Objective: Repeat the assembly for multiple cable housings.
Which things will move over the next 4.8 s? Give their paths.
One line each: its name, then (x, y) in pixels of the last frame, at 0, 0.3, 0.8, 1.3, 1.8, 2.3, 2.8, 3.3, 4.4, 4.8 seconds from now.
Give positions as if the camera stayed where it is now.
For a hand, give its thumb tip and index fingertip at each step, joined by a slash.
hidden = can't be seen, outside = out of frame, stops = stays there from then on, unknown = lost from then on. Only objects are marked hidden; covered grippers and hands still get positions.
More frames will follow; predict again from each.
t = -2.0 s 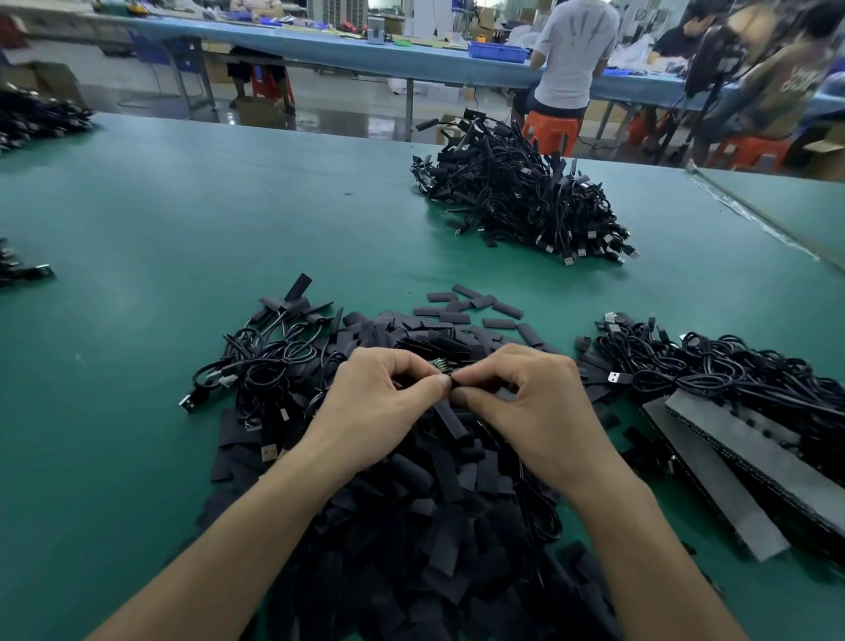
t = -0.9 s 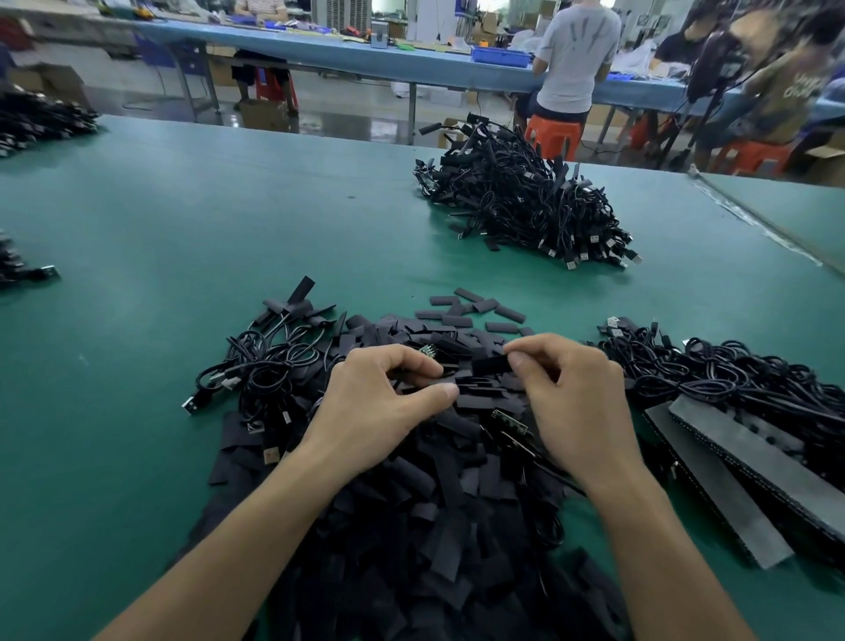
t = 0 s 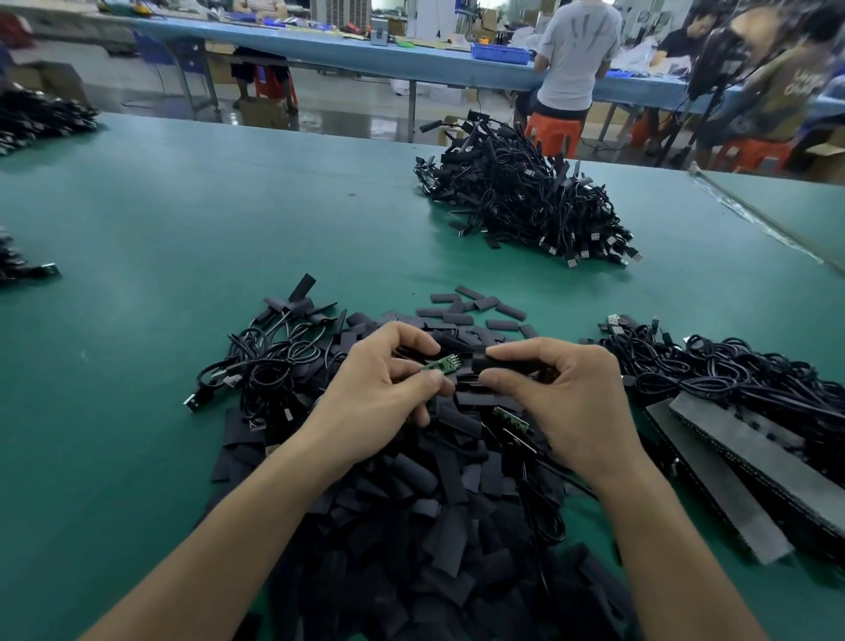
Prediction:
black USB cable with green circuit board: (445, 363) (457, 364) (458, 375) (458, 379) (447, 379) (450, 383) (449, 384) (452, 387) (450, 355) (343, 296)
flat black sleeve: (499, 366) (503, 368) (499, 377) (504, 384) (495, 382) (490, 383) (487, 389) (484, 393) (480, 343) (369, 277)
left hand: (436, 373)/(436, 361) (437, 367)/(445, 361) (440, 373)/(453, 369) (442, 371)/(454, 369) (451, 391)/(444, 371) (443, 382)/(449, 386) (440, 382)/(449, 392) (444, 389)/(452, 396) (449, 372)/(445, 366) (336, 300)/(336, 329)
right hand: (477, 376)/(484, 349) (479, 378)/(488, 357) (479, 399)/(479, 365) (475, 405)/(477, 370) (468, 397)/(469, 370) (466, 398)/(466, 367) (461, 402)/(461, 371) (458, 399)/(457, 372) (497, 335)/(507, 333) (536, 382)/(536, 389)

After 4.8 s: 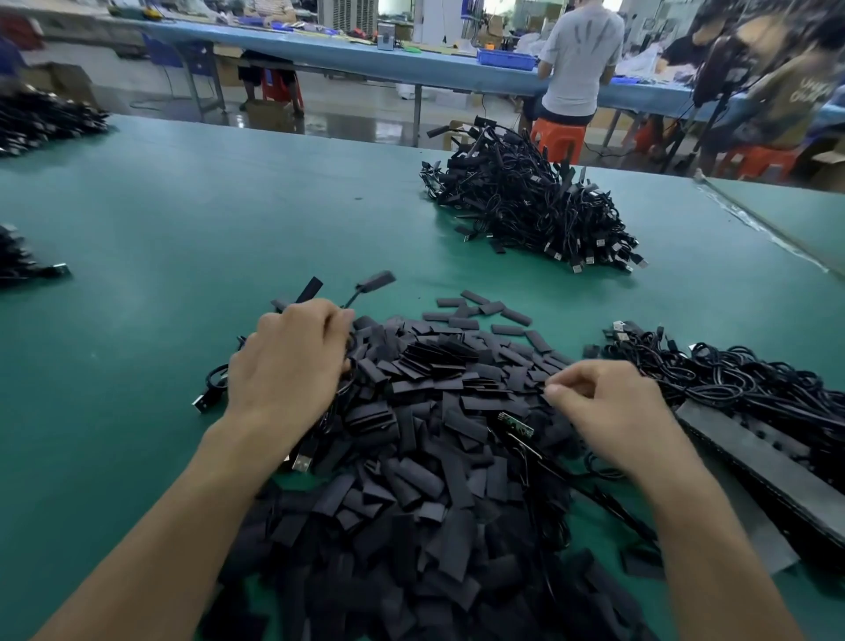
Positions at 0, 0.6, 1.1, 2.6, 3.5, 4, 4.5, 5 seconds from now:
black USB cable with green circuit board: (516, 426) (522, 364) (457, 304) (427, 371) (441, 367) (455, 363) (456, 378) (458, 383)
flat black sleeve: hidden hidden hidden (471, 408) (472, 378) (502, 371) (502, 386) (498, 386)
left hand: (344, 304)/(344, 333) (402, 334)/(404, 325) (438, 327)/(452, 342) (412, 350)/(413, 360) (436, 358)/(439, 363) (424, 354)/(440, 354) (435, 365)/(449, 363) (445, 377)/(444, 372)
right hand: (540, 388)/(541, 394) (525, 366)/(517, 362) (513, 350)/(502, 335) (458, 403)/(444, 387) (451, 388)/(452, 354) (477, 382)/(481, 356) (474, 404)/(477, 371) (474, 400)/(474, 371)

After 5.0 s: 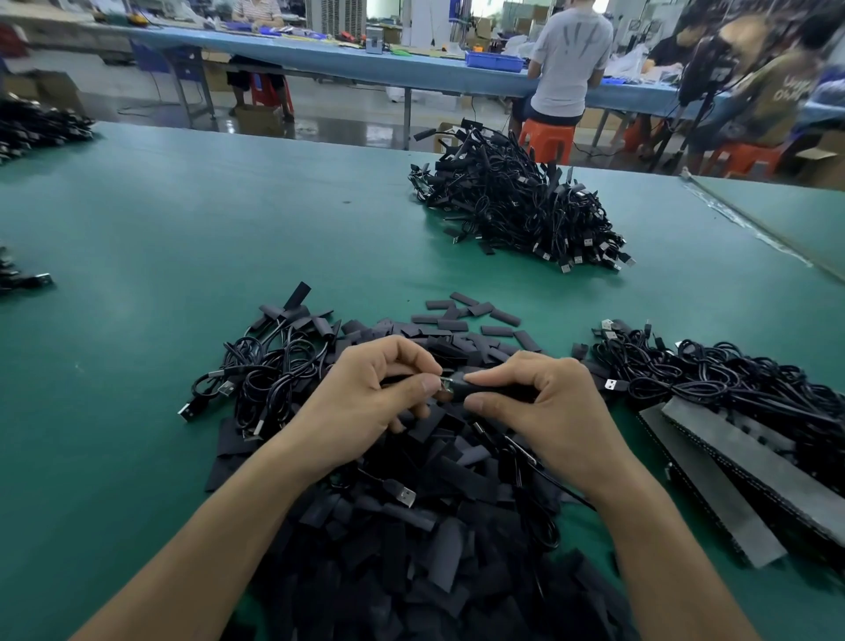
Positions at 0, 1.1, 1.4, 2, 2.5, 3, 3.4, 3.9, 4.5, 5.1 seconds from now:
black USB cable with green circuit board: (445, 386) (440, 379) (437, 377) (433, 381) (438, 377) (431, 370) (421, 362) (439, 343) (284, 328) hidden
flat black sleeve: (486, 389) (473, 382) (469, 380) (464, 384) (451, 380) (460, 367) (445, 358) (489, 332) hidden hidden
black USB cable with green circuit board: hidden hidden hidden hidden hidden hidden hidden (519, 451) (512, 447) (512, 333)
left hand: (433, 380)/(432, 375) (426, 376)/(433, 387) (423, 374)/(430, 384) (424, 383)/(424, 385) (427, 382)/(431, 384) (425, 370)/(428, 377) (414, 360)/(416, 371) (424, 357)/(424, 384) (300, 321)/(294, 313) (499, 392)/(494, 370)
right hand: (462, 402)/(462, 374) (457, 389)/(458, 361) (456, 387)/(457, 356) (449, 388)/(449, 361) (457, 378)/(456, 359) (452, 369)/(466, 331) (457, 358)/(463, 341) (507, 334)/(510, 334) (515, 462)/(515, 459) (500, 343)/(504, 316)

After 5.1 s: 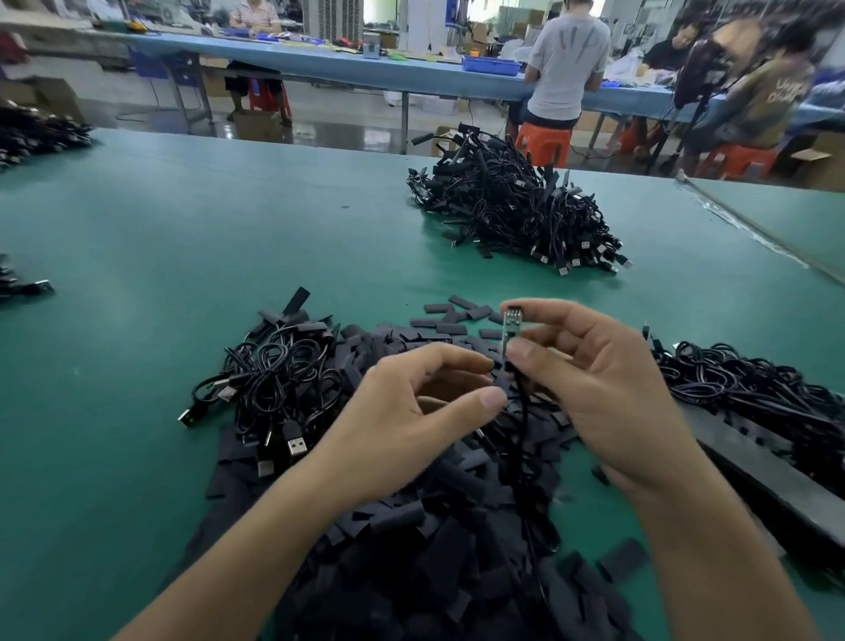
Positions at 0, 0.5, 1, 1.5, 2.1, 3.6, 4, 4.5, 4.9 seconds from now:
black USB cable with green circuit board: (511, 337) (473, 343) (364, 275) (419, 371) (439, 359) (453, 376) (451, 386) (446, 394) (446, 396)
flat black sleeve: hidden hidden hidden hidden (458, 384) (498, 376) (497, 385) (495, 394) (494, 397)
left hand: (498, 395)/(493, 374) (477, 371)/(475, 368) (357, 296)/(383, 316) (405, 372)/(412, 390) (441, 378)/(448, 382) (427, 364)/(439, 405) (431, 368)/(421, 416) (431, 378)/(415, 427) (431, 376)/(415, 427)
right hand: (499, 347)/(503, 320) (470, 354)/(483, 338) (500, 436)/(504, 411) (503, 423)/(518, 422) (447, 395)/(449, 379) (479, 392)/(482, 367) (474, 404)/(474, 374) (471, 410)/(470, 384) (467, 415)/(467, 385)

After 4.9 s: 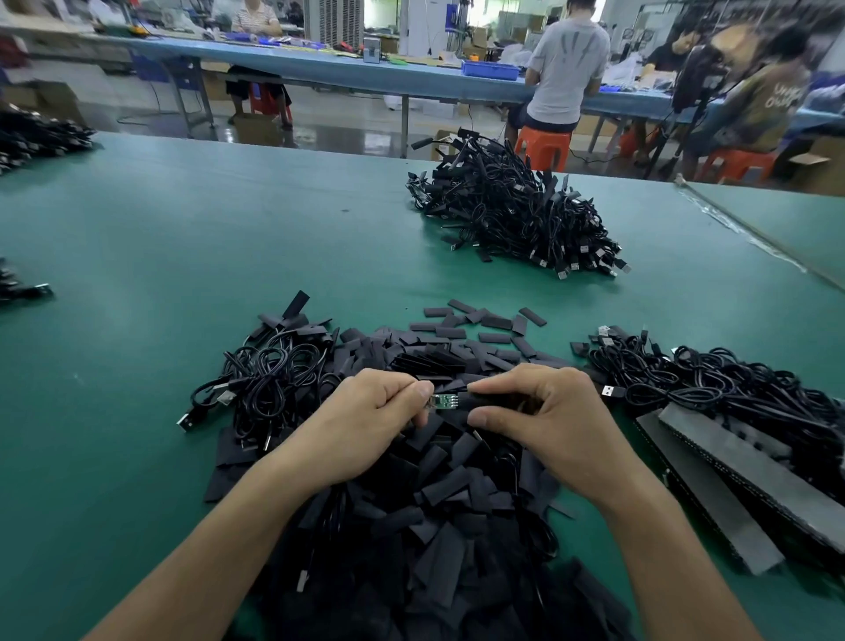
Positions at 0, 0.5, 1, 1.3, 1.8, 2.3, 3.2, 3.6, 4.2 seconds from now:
black USB cable with green circuit board: (445, 400) (445, 404) (445, 398) (445, 395) (444, 405) (441, 409) (429, 383) (435, 385) (437, 383)
flat black sleeve: (492, 400) (490, 405) (484, 397) (487, 398) (486, 406) (476, 409) (450, 369) (464, 384) (467, 382)
left hand: (430, 380)/(415, 430) (433, 386)/(416, 433) (438, 391)/(431, 415) (434, 396)/(435, 410) (431, 399)/(433, 418) (434, 403)/(432, 427) (427, 380)/(429, 402) (439, 383)/(437, 403) (438, 380)/(439, 402)
right hand: (466, 418)/(466, 389) (460, 421)/(459, 390) (461, 410)/(459, 380) (458, 409)/(458, 371) (458, 412)/(456, 386) (450, 409)/(447, 389) (452, 374)/(467, 355) (445, 401)/(453, 361) (451, 395)/(458, 352)

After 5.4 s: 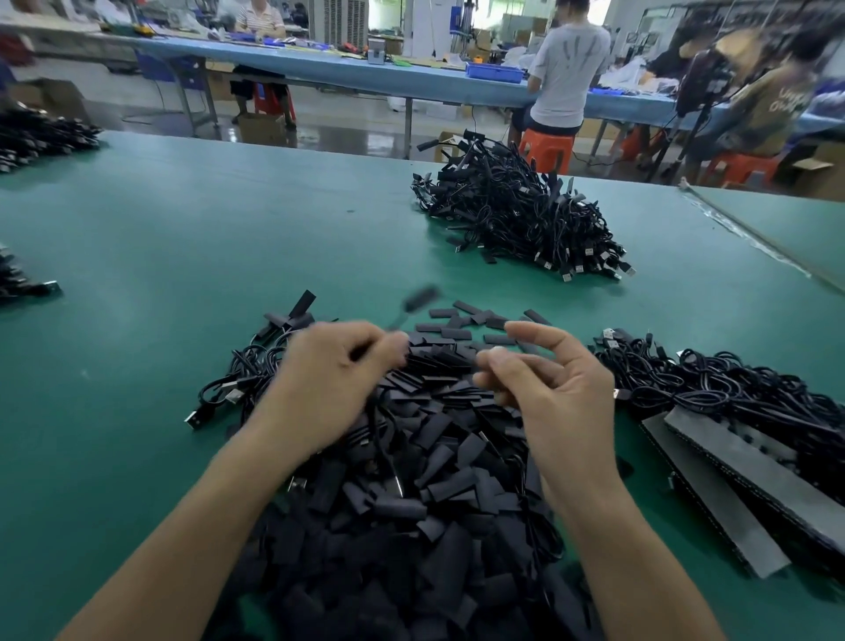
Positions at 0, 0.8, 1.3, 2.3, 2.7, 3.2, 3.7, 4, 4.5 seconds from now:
long gray strip: (755, 469) (755, 469) (762, 478) (786, 484) (742, 455) (829, 489) (832, 533) stops
bunch of black cables with joined circuit boards: hidden hidden hidden hidden hidden hidden (670, 394) (674, 328) (648, 443)
left hand: (399, 331)/(391, 369) (402, 351)/(399, 358) (421, 384)/(419, 393) (428, 390)/(426, 399) (431, 393)/(431, 402) (434, 396)/(431, 408) (437, 399)/(434, 412) (439, 402)/(436, 412) (448, 409)/(443, 415)
right hand: (488, 355)/(497, 337) (633, 450)/(607, 415) (665, 429)/(662, 411) (687, 434)/(653, 401) (606, 398)/(576, 347) (654, 480)/(645, 383) (666, 386)/(657, 360) (749, 235)/(746, 239) (634, 272)/(636, 293)

